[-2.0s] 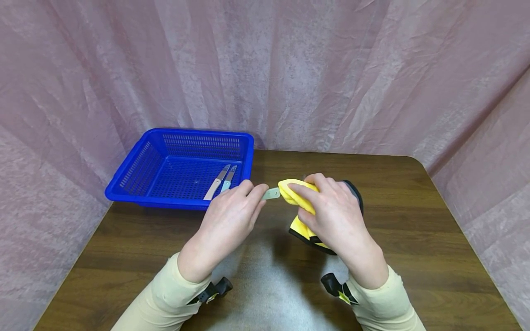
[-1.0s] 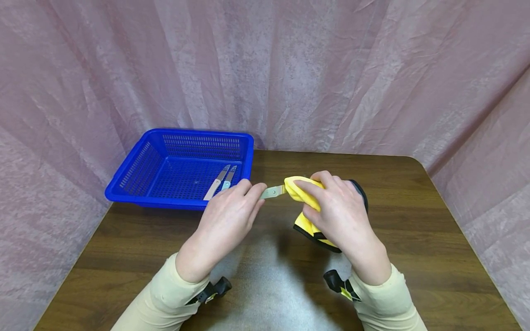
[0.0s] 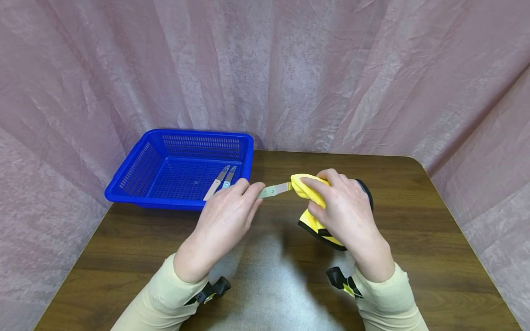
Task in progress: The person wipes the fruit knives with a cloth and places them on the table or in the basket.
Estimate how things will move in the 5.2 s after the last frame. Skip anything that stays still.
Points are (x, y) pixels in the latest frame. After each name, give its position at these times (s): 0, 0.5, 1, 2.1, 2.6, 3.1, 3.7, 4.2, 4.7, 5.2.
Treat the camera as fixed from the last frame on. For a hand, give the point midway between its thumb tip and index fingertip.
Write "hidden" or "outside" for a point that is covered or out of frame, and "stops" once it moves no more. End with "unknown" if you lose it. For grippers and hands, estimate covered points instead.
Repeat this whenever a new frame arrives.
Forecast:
yellow cloth with black trim: (318, 205) (320, 203) (323, 202) (326, 201) (324, 201) (320, 203) (316, 206) (311, 209) stops
left hand: (260, 193) (259, 193) (258, 191) (255, 191) (254, 193) (255, 196) (262, 200) (266, 204) stops
right hand: (306, 190) (310, 189) (312, 187) (316, 186) (314, 187) (310, 189) (305, 192) (297, 196) stops

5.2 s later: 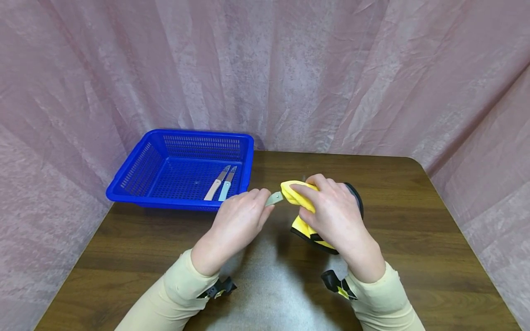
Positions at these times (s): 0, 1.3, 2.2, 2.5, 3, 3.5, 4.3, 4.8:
yellow cloth with black trim: (310, 210) (321, 203) (330, 201) (328, 200) (311, 208) (307, 212) (312, 209) (318, 206)
right hand: (297, 197) (310, 189) (319, 186) (318, 185) (299, 195) (294, 199) (300, 196) (307, 191)

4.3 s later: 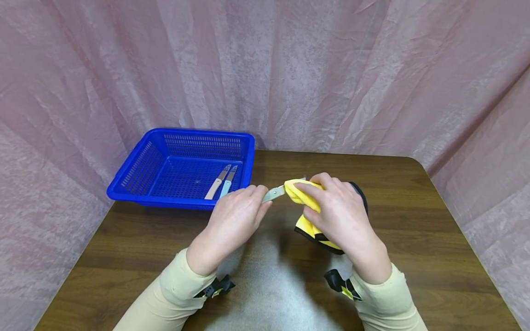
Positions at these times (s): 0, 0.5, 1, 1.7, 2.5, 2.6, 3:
green-handled fruit knife: (276, 193) (276, 192) (276, 192) (277, 191) (252, 190) (248, 188) (230, 177)
yellow cloth with black trim: (313, 209) (319, 206) (324, 203) (333, 200) (324, 208) (323, 209) (319, 209)
left hand: (265, 200) (265, 200) (265, 200) (265, 199) (240, 201) (235, 199) (221, 189)
right hand: (300, 196) (308, 191) (313, 188) (322, 184) (314, 193) (313, 193) (309, 194)

